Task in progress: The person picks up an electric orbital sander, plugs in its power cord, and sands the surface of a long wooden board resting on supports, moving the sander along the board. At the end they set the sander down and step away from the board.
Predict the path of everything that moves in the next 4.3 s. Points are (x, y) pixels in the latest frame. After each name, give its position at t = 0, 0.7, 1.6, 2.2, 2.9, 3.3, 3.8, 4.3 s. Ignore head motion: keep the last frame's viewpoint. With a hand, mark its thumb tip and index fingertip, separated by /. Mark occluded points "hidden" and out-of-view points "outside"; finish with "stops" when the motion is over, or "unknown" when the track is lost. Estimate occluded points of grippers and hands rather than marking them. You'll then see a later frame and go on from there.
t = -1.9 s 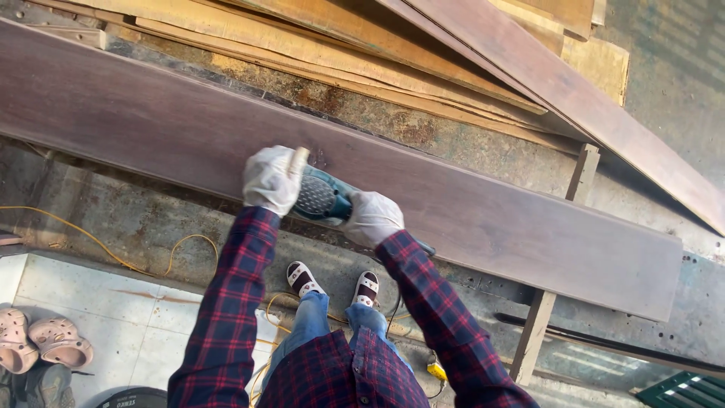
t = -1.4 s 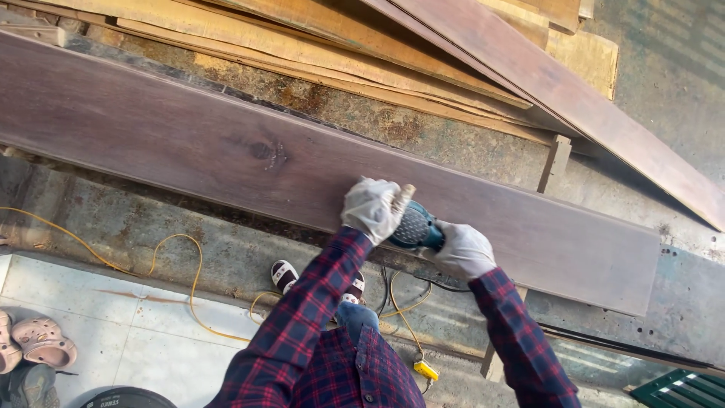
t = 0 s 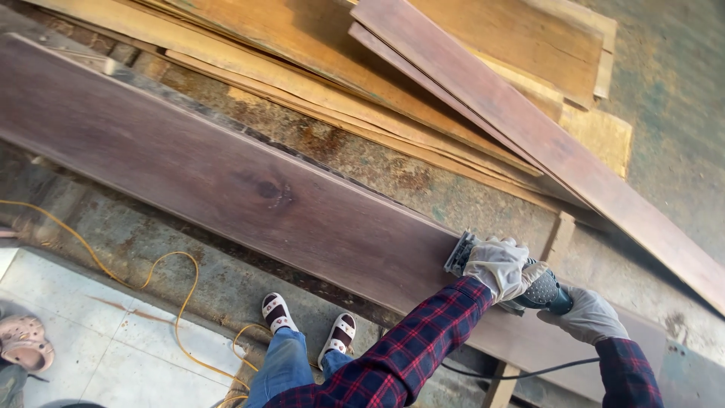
teal electric orbital sander: (530, 286) (409, 222) (262, 162) (359, 196) (490, 254) (500, 260) (441, 235) (372, 201)
left hand: (545, 270)/(519, 257) (401, 194)/(385, 202) (237, 117)/(243, 127) (339, 155)/(334, 171) (492, 224)/(469, 225) (505, 236)/(481, 230) (434, 207)/(419, 206) (353, 171)/(347, 171)
right hand: (541, 317)/(551, 303) (428, 248)/(436, 227) (285, 191)/(295, 169) (376, 224)/(387, 203) (501, 284)/(509, 271) (511, 288)/(520, 277) (457, 261)/(465, 247) (389, 230)/(400, 217)

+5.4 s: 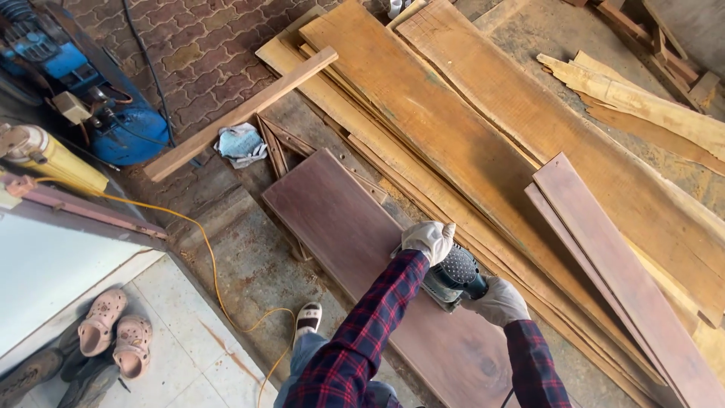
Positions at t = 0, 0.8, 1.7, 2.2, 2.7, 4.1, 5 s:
teal electric orbital sander: (454, 272) (362, 172) (351, 165) (425, 234) (510, 317) (434, 268) (310, 162)
left hand: (454, 218)/(439, 234) (364, 126)/(356, 147) (351, 115)/(344, 136) (428, 180)/(417, 199) (524, 269)/(502, 277) (437, 221)/(426, 233) (305, 119)/(304, 135)
right hand: (462, 302)/(470, 290) (366, 197)/(380, 186) (359, 194)/(370, 180) (429, 266)/(445, 260) (511, 355)/(519, 344) (444, 301)/(451, 284) (335, 196)/(337, 187)

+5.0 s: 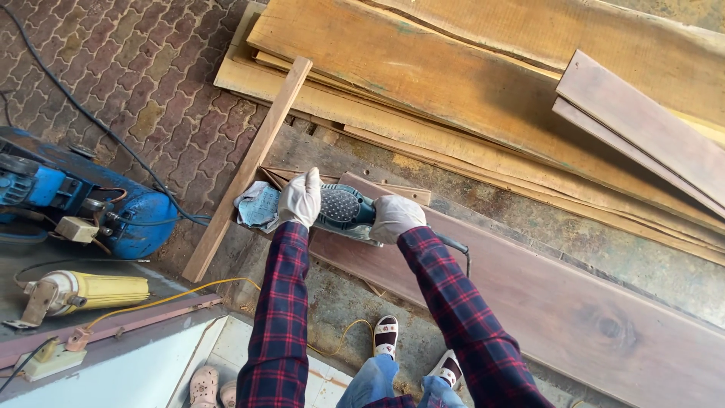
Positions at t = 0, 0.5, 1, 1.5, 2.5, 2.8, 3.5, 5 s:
teal electric orbital sander: (340, 209) (367, 208) (479, 249) (597, 313) (602, 325) (542, 291) (378, 217) (533, 315)
left hand: (315, 169)/(319, 180) (340, 165)/(343, 179) (471, 207)/(453, 217) (609, 277)/(575, 281) (609, 285)/(584, 292) (534, 247)/(521, 253) (356, 171)/(358, 195) (530, 276)/(509, 282)
right hand: (381, 234)/(377, 221) (399, 240)/(398, 224) (496, 285)/(500, 263) (608, 346)/(613, 322) (612, 356)/(613, 332) (552, 323)/(557, 300) (403, 252)/(406, 233) (550, 344)/(546, 314)

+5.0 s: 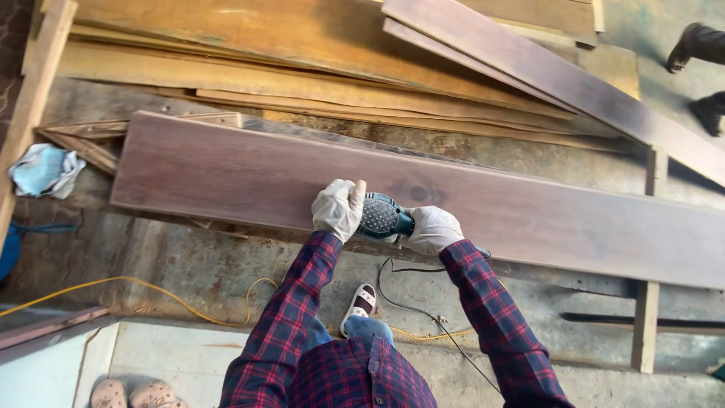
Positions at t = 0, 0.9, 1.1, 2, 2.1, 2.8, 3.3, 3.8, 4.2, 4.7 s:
teal electric orbital sander: (379, 218) (518, 250) (497, 249) (315, 217) (280, 211) (135, 204) (221, 204) (410, 230) (490, 241) (531, 243)
left hand: (362, 181)/(354, 194) (518, 231)/(493, 228) (492, 227)/(474, 229) (282, 185)/(288, 201) (245, 183)/(254, 196) (84, 173)/(107, 184) unknown
right hand: (399, 239)/(395, 215) (525, 277)/(527, 252) (506, 275)/(509, 249) (329, 243)/(338, 218) (288, 238)/(304, 215) (177, 213)/(178, 214) (255, 227)/(253, 224) (434, 261)/(428, 251) (506, 272)/(507, 258) (541, 269)/(540, 252)

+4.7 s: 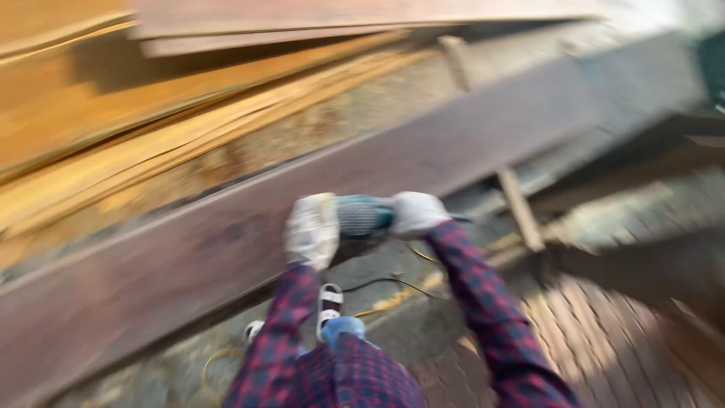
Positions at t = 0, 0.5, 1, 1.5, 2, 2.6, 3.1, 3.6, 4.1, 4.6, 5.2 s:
teal electric orbital sander: (360, 216) (307, 219) (286, 206) (299, 215) (361, 208) (429, 183) (491, 168) (562, 263) (661, 244) (605, 137) (547, 114)
left hand: (320, 198)/(323, 198) (275, 201)/(280, 203) unknown
right hand: (385, 233)/(383, 214) (353, 226)/(346, 216) (330, 219)/(325, 210) (346, 226)/(341, 220) (400, 223)/(391, 207) (467, 201)/(453, 183) (515, 196)/(512, 178) (578, 294)/(581, 280) (697, 279)/(688, 254) (646, 153)/(636, 143) (582, 124)/(565, 111)

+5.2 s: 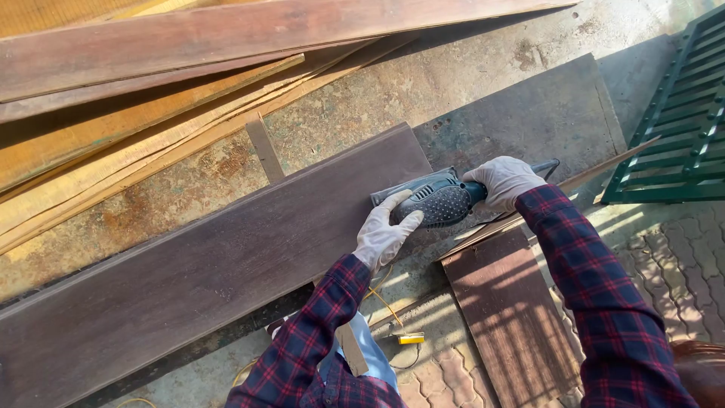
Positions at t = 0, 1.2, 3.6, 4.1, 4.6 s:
teal electric orbital sander: (436, 201) (378, 267) hidden hidden hidden
short thin brown wooden panel: (566, 184) (566, 184) (590, 139) (603, 149) (553, 149)
left hand: (421, 217)/(410, 195) (358, 260)/(356, 243) unknown
right hand: (480, 207)/(463, 187) (418, 301)/(422, 274) (557, 175)/(552, 184) (531, 185)/(531, 200) (518, 262)/(516, 259)

